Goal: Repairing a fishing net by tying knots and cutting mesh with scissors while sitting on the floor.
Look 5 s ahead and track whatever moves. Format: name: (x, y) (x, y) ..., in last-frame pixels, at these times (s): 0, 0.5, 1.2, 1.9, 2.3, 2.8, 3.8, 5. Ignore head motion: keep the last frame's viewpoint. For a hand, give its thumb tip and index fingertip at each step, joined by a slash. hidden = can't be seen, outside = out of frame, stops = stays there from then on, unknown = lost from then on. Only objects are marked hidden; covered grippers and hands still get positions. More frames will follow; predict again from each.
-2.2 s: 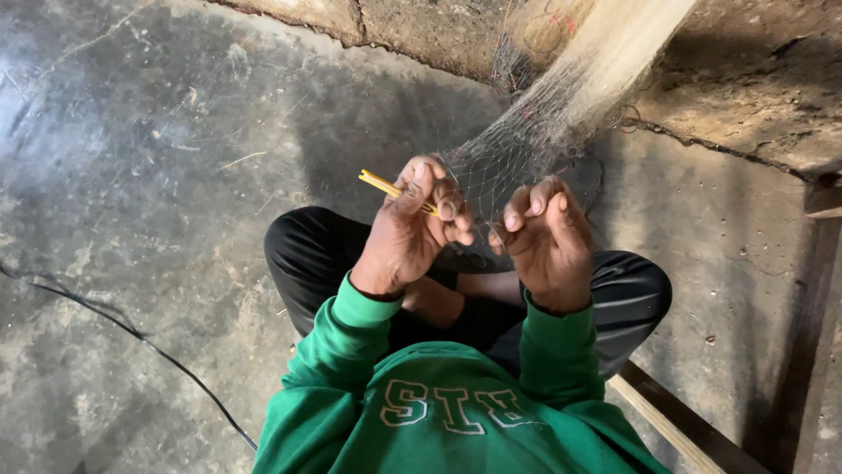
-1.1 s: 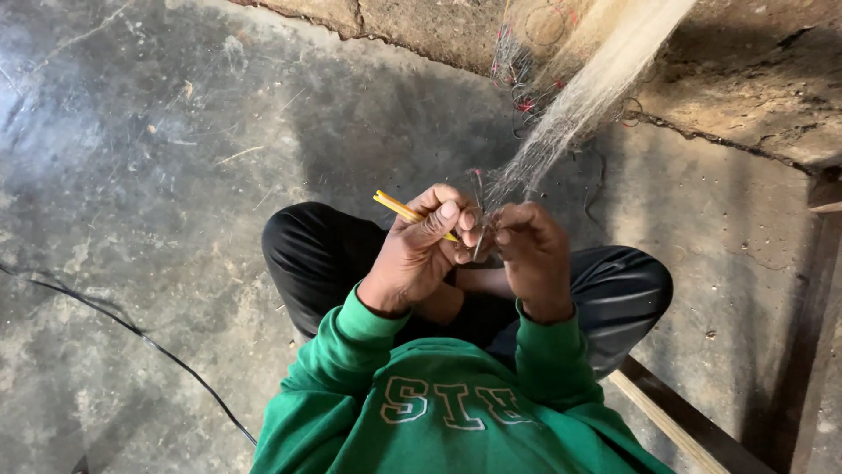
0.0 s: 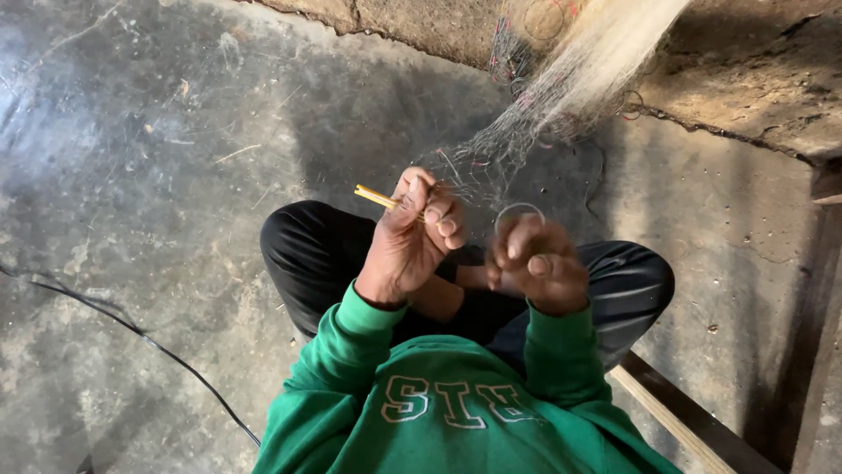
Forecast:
pale fishing net with metal rings: (568, 87) (596, 95) (582, 96) (578, 87) (579, 82) (586, 90) (588, 81) (607, 100)
yellow netting needle: (392, 204) (447, 226) (428, 241) (420, 231) (430, 247) (423, 243) (389, 234) (467, 218)
left hand: (420, 181)/(433, 182) (475, 212)/(491, 237) (478, 227)/(487, 231) (460, 223)/(471, 228) (465, 242)/(478, 247) (457, 228)/(471, 231) (415, 214)/(433, 230) (500, 207)/(506, 222)
right hand: (529, 260)/(512, 260) (528, 256)/(506, 273) (531, 261)/(515, 267) (477, 272)/(476, 242) (527, 219)/(507, 214) (575, 195)/(568, 205) (629, 164)/(622, 164) (584, 229)/(599, 224)

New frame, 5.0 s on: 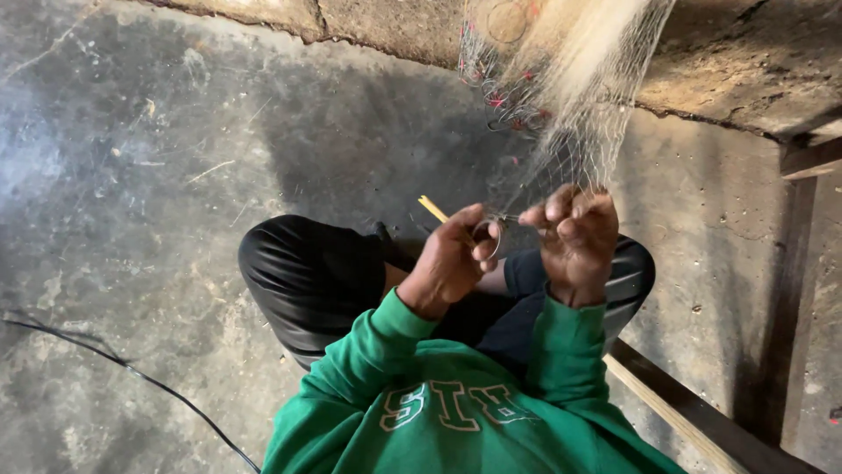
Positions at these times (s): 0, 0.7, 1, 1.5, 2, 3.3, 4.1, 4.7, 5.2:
pale fishing net with metal rings: (576, 95) (597, 103) (598, 102) (589, 100) (563, 100) (576, 106) (577, 108) (570, 106) (567, 104)
yellow netting needle: (447, 221) (455, 225) (448, 232) (448, 241) (454, 254) (434, 251) (430, 261) (441, 234) (437, 240)
left hand: (480, 208)/(486, 223) (484, 210)/(496, 220) (477, 214)/(488, 220) (479, 226)/(485, 231) (484, 239)/(488, 243) (463, 226)/(470, 233) (466, 242)/(479, 249) (469, 216)/(475, 221) (466, 222)/(473, 228)
right hand: (564, 225)/(579, 219) (632, 257)/(633, 239) (628, 257)/(630, 235) (614, 236)/(620, 222) (558, 215)/(513, 228) (508, 252)/(541, 255) (533, 237)/(556, 245) (544, 235)/(540, 209) (521, 234)/(532, 205)

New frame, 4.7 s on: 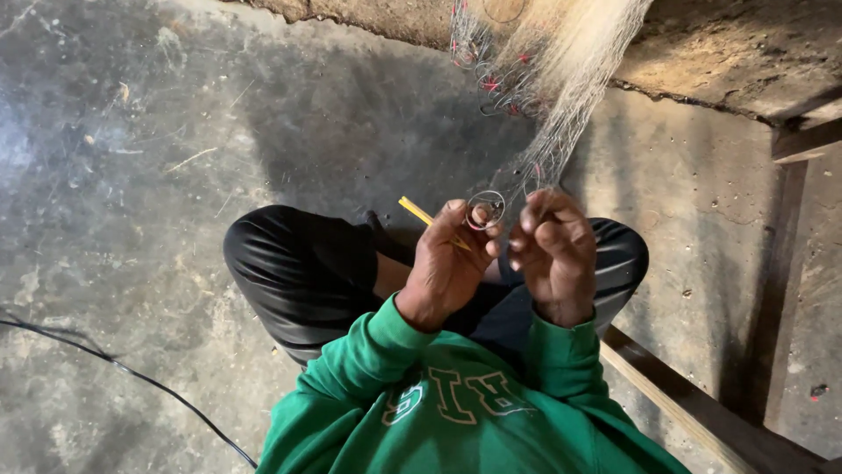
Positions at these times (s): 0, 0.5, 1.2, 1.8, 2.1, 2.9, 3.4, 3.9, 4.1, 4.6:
yellow netting needle: (434, 224) (430, 231) (435, 227) (434, 224) (428, 224) (437, 210) (487, 236) (461, 216) (449, 219) (441, 217)
left hand: (462, 205)/(468, 211) (459, 212)/(467, 217) (460, 207)/(464, 214) (457, 202)/(458, 214) (452, 202)/(453, 213) (458, 187)/(462, 192) (504, 210)/(528, 221) (494, 192)/(517, 191) (474, 195)/(498, 200) (458, 187)/(484, 191)
right hand: (540, 226)/(536, 198) (516, 225)/(527, 193) (535, 219)/(544, 189) (562, 209)/(559, 202) (585, 201)/(579, 198) (562, 229)/(569, 222) (559, 226)/(565, 220) (583, 235)/(589, 230) (583, 236)/(585, 231) (562, 230)/(566, 228)

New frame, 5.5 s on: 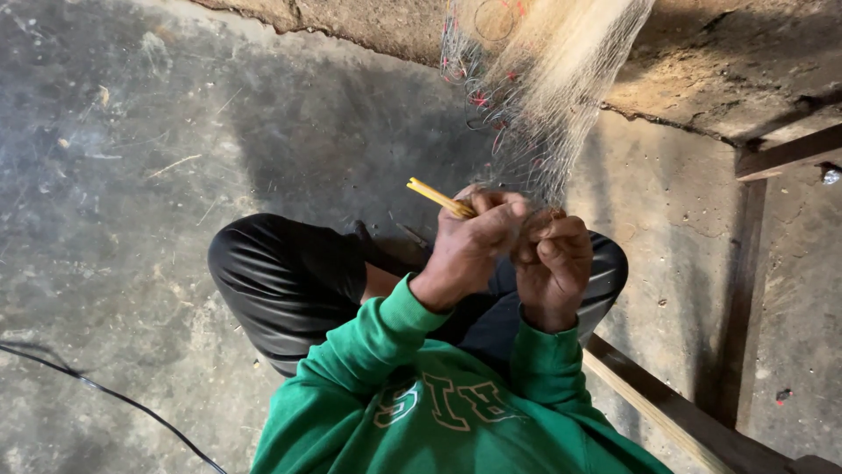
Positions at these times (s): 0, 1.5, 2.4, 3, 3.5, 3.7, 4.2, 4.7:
pale fishing net with metal rings: (563, 90) (557, 78) (526, 91) (544, 64) (542, 54) (550, 60) (548, 62) (546, 65)
yellow netting needle: (445, 200) (424, 213) (383, 203) (393, 223) (370, 204) (377, 200) (375, 209) (377, 214)
blue-handled scissors: (417, 238) (417, 238) hidden hidden (475, 252) (510, 279) (510, 258) (512, 253)
left hand: (528, 207)/(488, 230) (504, 205)/(460, 232) (465, 187)/(428, 218) (482, 202)/(441, 238) (462, 186)/(419, 216) (467, 188)/(424, 217) (467, 195)/(424, 223) (467, 198)/(425, 231)
right hand: (542, 241)/(549, 240) (548, 240)/(550, 235) (458, 216)/(458, 215) (452, 231)/(452, 214) (479, 276)/(473, 248) (512, 314)/(488, 286) (518, 304)/(498, 263) (520, 290)/(504, 251)

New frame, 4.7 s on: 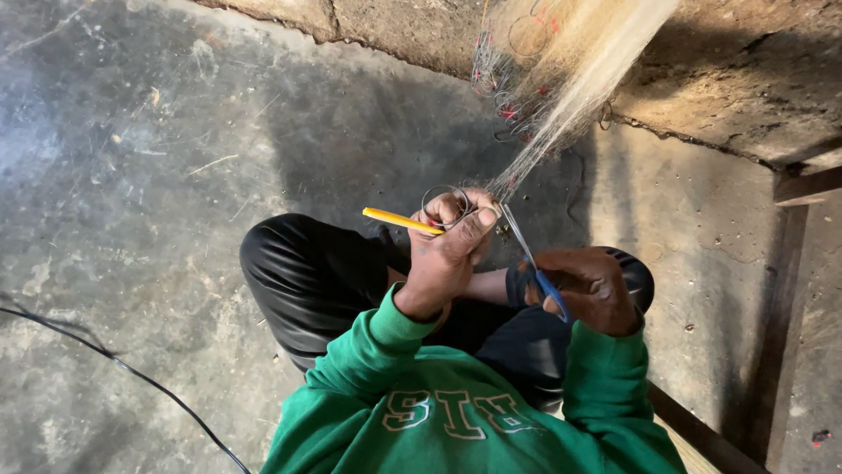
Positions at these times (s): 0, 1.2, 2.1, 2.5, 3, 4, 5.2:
pale fishing net with metal rings: (579, 87) (582, 83) (579, 92) (585, 99) (577, 109) (582, 104) (579, 83)
yellow netting needle: (405, 222) (408, 213) (410, 217) (418, 219) (405, 208) (410, 179) (410, 179)
blue-handled scissors: (535, 269) (594, 246) (617, 206) (657, 192) (647, 196) (646, 198) (578, 280)
left hand: (493, 212)/(450, 241) (476, 205)/(449, 234) (461, 208)/(449, 229) (457, 209)/(487, 212) (451, 204)/(463, 209) (449, 235)/(469, 227) (491, 228)/(456, 224)
right hand: (542, 305)/(527, 265) (589, 287)/(558, 255) (618, 253)/(595, 209) (648, 242)/(629, 190) (638, 244)/(617, 198) (634, 246)/(613, 199) (603, 323)/(569, 266)

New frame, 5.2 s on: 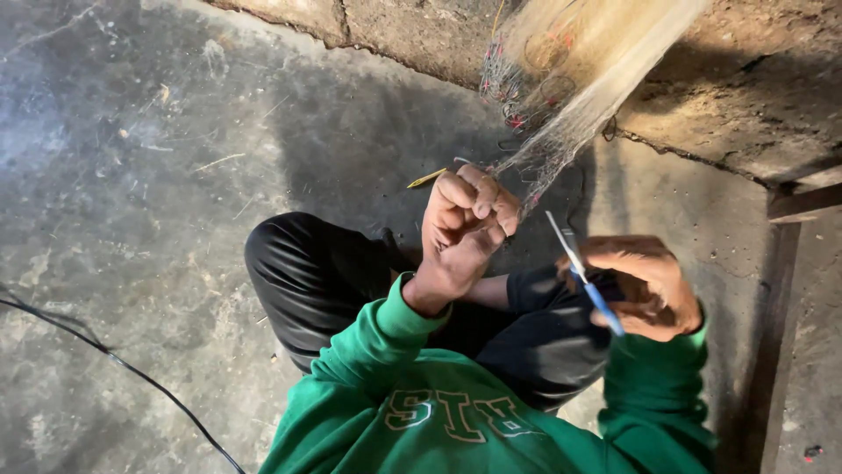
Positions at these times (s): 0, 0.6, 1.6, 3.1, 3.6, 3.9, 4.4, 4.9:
blue-handled scissors: (584, 276) (575, 243) (604, 240) (582, 250) (611, 247) (640, 240) (618, 236) (702, 313)
left hand: (501, 225)/(467, 221) (495, 226)/(467, 216) (498, 230)/(477, 217) (511, 246)/(497, 227) (506, 235)/(484, 224) (507, 250)/(489, 209) (503, 216)/(492, 214) (540, 194)/(578, 249)
right hand: (605, 322)/(573, 267) (600, 268)/(581, 223) (623, 255)/(611, 219) (627, 269)/(594, 229) (629, 264)/(610, 227) (631, 293)/(610, 240) (622, 290)/(596, 238) (688, 371)/(672, 317)

